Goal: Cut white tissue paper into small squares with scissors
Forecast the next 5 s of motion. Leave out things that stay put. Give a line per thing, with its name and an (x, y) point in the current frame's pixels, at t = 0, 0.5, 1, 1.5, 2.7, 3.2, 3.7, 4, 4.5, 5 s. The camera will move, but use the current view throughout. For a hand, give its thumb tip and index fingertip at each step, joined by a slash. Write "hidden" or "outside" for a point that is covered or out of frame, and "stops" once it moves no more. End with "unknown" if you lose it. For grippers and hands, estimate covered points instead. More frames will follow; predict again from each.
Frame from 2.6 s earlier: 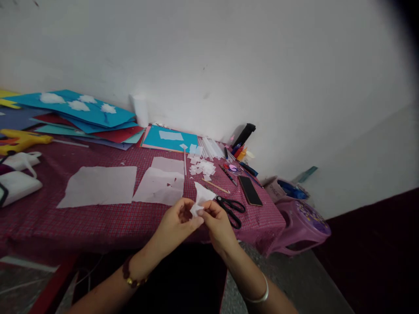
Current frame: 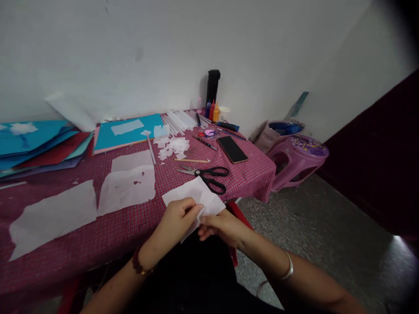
white tissue paper sheet: (196, 200) (193, 200) (197, 195) (208, 191) (119, 228) (121, 268) (120, 284) (131, 275) (122, 273) (123, 276)
left hand: (201, 205)/(193, 219) (197, 220)/(190, 236) (183, 223)/(208, 214) (196, 208)/(227, 198) (116, 237)/(118, 248) (116, 247)/(119, 252) (118, 268)/(118, 264) (123, 267)/(128, 273) (118, 250)/(112, 252) (108, 252)/(113, 257)
right hand: (199, 220)/(197, 216) (196, 221)/(193, 217) (202, 213)/(198, 209) (202, 213)/(201, 211) (138, 204)/(119, 199) (136, 227)/(119, 241) (132, 231)/(115, 233) (133, 231)/(117, 233) (142, 237)/(127, 246) (131, 227)/(137, 226)

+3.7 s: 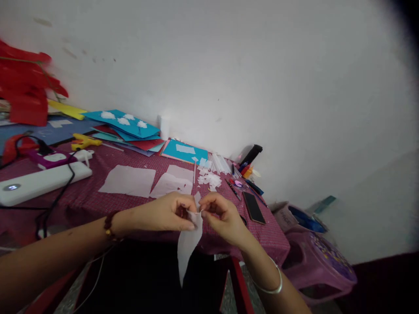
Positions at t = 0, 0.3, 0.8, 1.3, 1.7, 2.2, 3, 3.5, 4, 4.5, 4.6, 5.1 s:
white tissue paper sheet: (190, 237) (195, 237) (187, 234) (192, 235) (188, 232) (193, 236) (198, 236) (197, 242) (193, 243) (193, 244) (191, 245) (193, 236)
left hand: (193, 228)/(193, 226) (194, 229)/(194, 235) (188, 220)/(188, 218) (192, 216)/(193, 220) (194, 209)/(194, 219) (198, 220)/(188, 224) (203, 230)/(200, 233) (206, 232)/(205, 238) (204, 232)/(202, 239) (205, 232)/(202, 239) (203, 232)/(201, 240) (199, 233)/(198, 240)
right hand: (203, 213)/(200, 208) (202, 214)/(199, 208) (202, 221)/(199, 219) (204, 210)/(206, 212) (204, 212)/(202, 210) (204, 218)/(200, 213) (203, 232)/(208, 233) (208, 233)/(209, 233) (206, 235)/(208, 234) stops

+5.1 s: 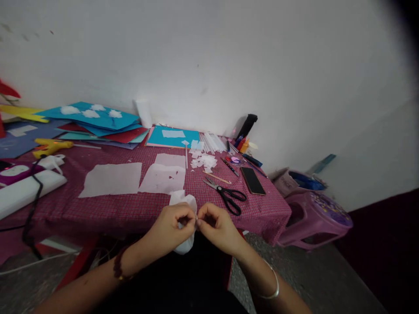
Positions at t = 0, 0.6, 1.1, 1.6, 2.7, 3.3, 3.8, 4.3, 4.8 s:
left hand: (191, 222)/(191, 229) (195, 220)/(196, 227) (193, 220)/(193, 223) (194, 222)/(195, 226) (194, 219)/(194, 224) (194, 222)/(195, 228) (197, 225)/(197, 227) (196, 223)/(194, 226) (190, 216)/(193, 218)
right hand: (196, 223)/(199, 222) (196, 219)/(199, 221) (196, 219)/(198, 221) (196, 223)/(200, 222) (197, 220)/(200, 220) (200, 222)/(201, 221) (197, 220)/(200, 221) (197, 225)/(199, 222) (201, 211)/(205, 213)

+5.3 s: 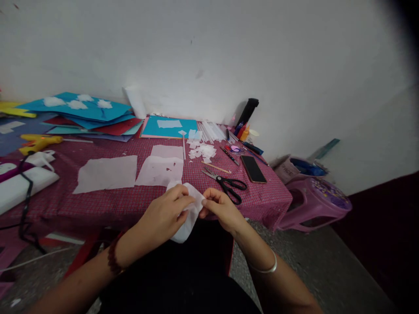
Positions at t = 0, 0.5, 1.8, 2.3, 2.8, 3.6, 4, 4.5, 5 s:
white tissue paper sheet: (187, 213) (187, 210) (203, 207) (195, 203) (183, 210) (185, 203) (185, 200) (189, 203) (191, 211)
left hand: (184, 209)/(195, 206) (177, 198)/(188, 182) (184, 215)/(189, 230) (197, 190)/(197, 192) (191, 209)/(186, 210) (182, 213)/(192, 212) (187, 214)/(189, 220) (196, 212)/(191, 220) (193, 214)/(186, 219)
right hand: (200, 202)/(204, 203) (208, 197)/(209, 197) (208, 204)/(208, 207) (197, 208)/(198, 201) (195, 216)/(193, 224) (197, 223)/(195, 224) (195, 222)/(195, 226) (199, 220)/(200, 220) (199, 215)/(196, 216)

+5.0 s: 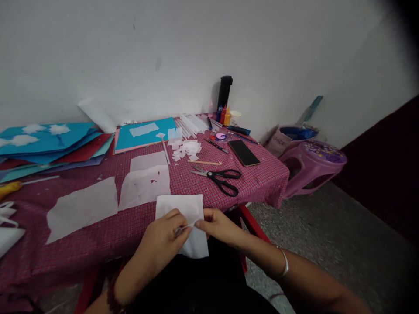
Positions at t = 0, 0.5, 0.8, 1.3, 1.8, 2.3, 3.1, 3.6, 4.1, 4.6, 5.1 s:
white tissue paper sheet: (185, 222) (187, 223) (186, 226) (187, 229) (183, 229) (188, 230) (192, 235) (193, 235) (195, 234) (200, 235) (199, 233)
left hand: (188, 225)/(182, 234) (177, 232)/(183, 230) (193, 233)/(184, 239) (190, 230)/(180, 240) (191, 229)/(191, 235) (195, 238)/(194, 246) (188, 224)/(187, 239) (196, 230)/(192, 242) (200, 237)/(201, 241) (201, 244)/(204, 244) (197, 250)/(197, 235)
right hand: (195, 224)/(192, 226) (195, 220)/(193, 221) (192, 232)/(189, 235) (196, 228)/(191, 226) (197, 228)/(198, 241) (199, 218)/(203, 227) (202, 228)/(204, 232) (198, 226)/(207, 233) (201, 219)/(205, 230) (203, 224)/(206, 226) (202, 220)/(206, 222)

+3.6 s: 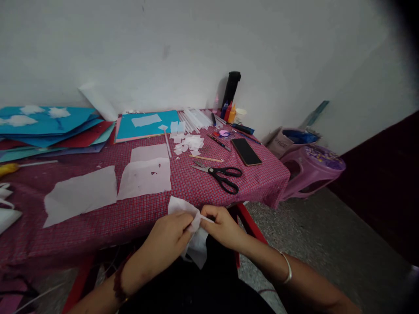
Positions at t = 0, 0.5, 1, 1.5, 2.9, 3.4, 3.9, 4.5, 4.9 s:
white tissue paper sheet: (192, 229) (193, 228) (198, 229) (199, 227) (198, 246) (198, 242) (203, 237) (179, 191) (176, 200)
left hand: (195, 224)/(190, 236) (198, 231)/(199, 235) (198, 238)/(202, 238) (196, 243)/(196, 229) (202, 230)/(190, 242) (193, 226)/(186, 244) (196, 232)/(191, 248) (172, 213)/(175, 218) (182, 230)/(189, 214)
right hand: (197, 220)/(205, 227) (200, 213)/(204, 224) (202, 219)/(205, 221) (202, 215)/(206, 217) (196, 234)/(203, 236) (202, 225)/(205, 222) (204, 213)/(209, 213) (200, 207)/(208, 203) (188, 220)/(189, 226)

